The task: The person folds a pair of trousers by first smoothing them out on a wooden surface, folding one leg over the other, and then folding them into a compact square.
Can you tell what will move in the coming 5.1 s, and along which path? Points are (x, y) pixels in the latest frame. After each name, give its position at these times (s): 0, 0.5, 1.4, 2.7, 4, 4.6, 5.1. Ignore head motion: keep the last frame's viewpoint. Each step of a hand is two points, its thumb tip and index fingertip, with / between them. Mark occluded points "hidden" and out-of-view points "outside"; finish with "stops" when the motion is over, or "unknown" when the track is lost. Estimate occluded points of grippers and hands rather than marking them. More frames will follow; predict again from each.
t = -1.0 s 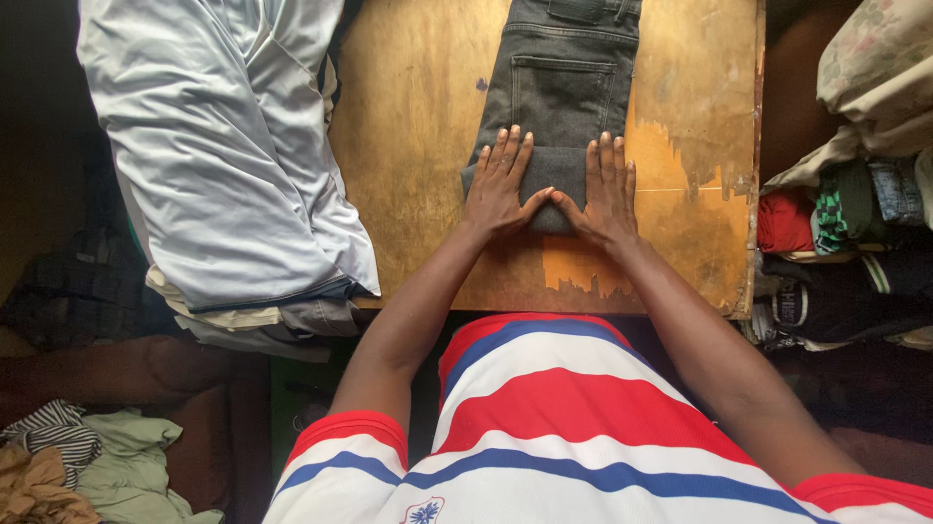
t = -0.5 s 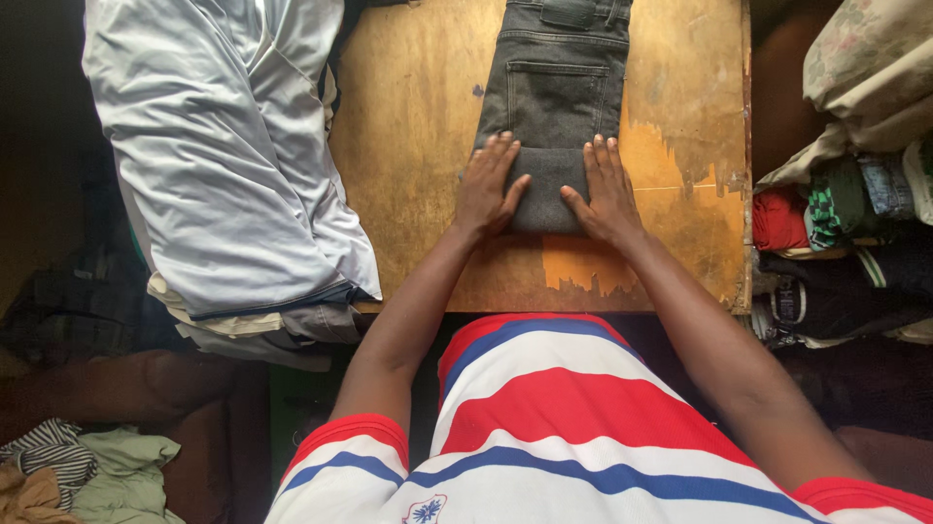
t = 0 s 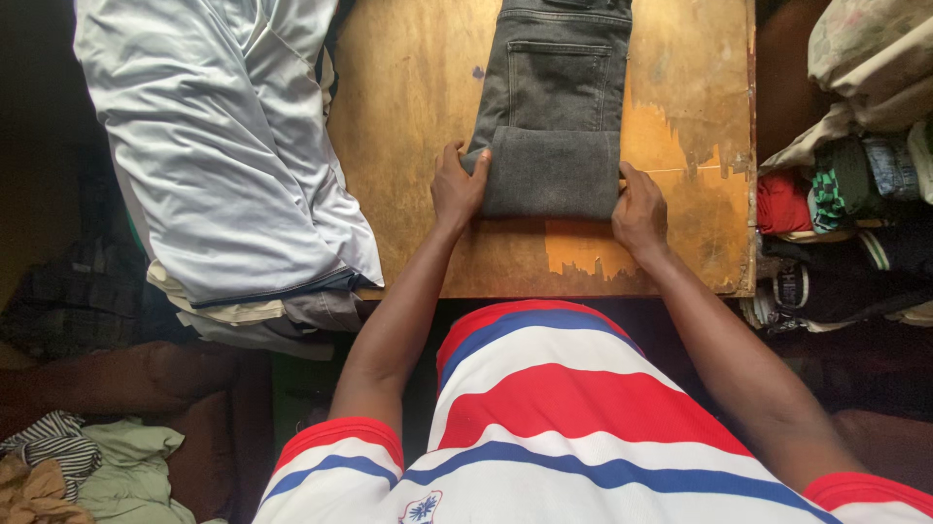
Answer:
dark grey jeans: (555, 108) (556, 103) (569, 115) (564, 152) (567, 139) (568, 127) (640, 100)
left hand: (485, 152)/(457, 142) (502, 172)/(460, 157) (476, 166)/(497, 162) (508, 150)/(509, 158) (574, 147)/(540, 87) (525, 113)/(479, 111) (587, 72)/(558, 102)
right hand: (627, 191)/(632, 161) (632, 209)/(616, 159) (608, 202)/(613, 153) (624, 129)/(629, 142) (580, 138)/(633, 92) (612, 116)/(656, 126) (697, 81)/(705, 113)

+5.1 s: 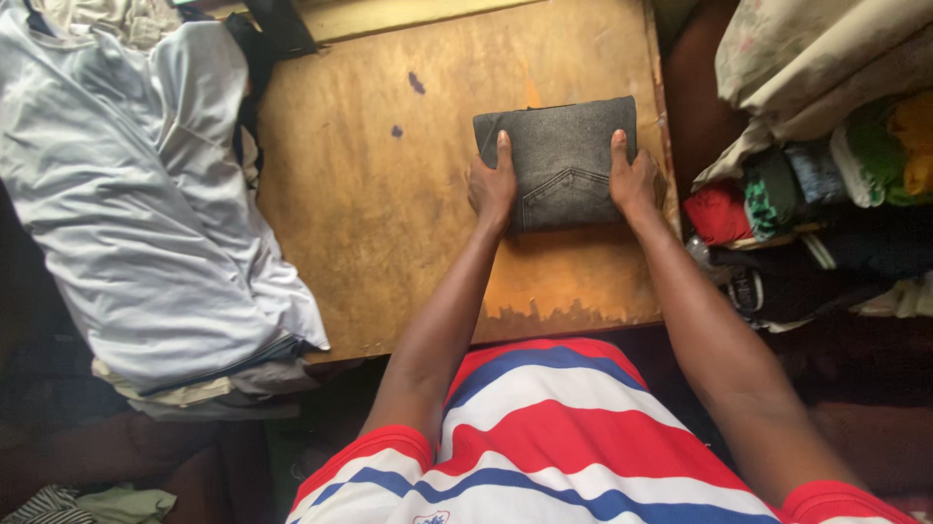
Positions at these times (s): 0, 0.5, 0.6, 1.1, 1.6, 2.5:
dark grey jeans: (560, 164) (616, 51) (620, 34) (626, 4) (633, 25) (613, 49)
left hand: (505, 136)/(484, 159) (560, 34)/(535, 63) (566, 18)/(542, 48) (588, 4)/outside (601, 38)/(593, 3) (534, 125)/(530, 129)
right hand: (618, 134)/(634, 157) (672, 15)/(687, 43) outside/(694, 27) (659, 3)/outside (616, 31)/(624, 1) (580, 145)/(588, 143)

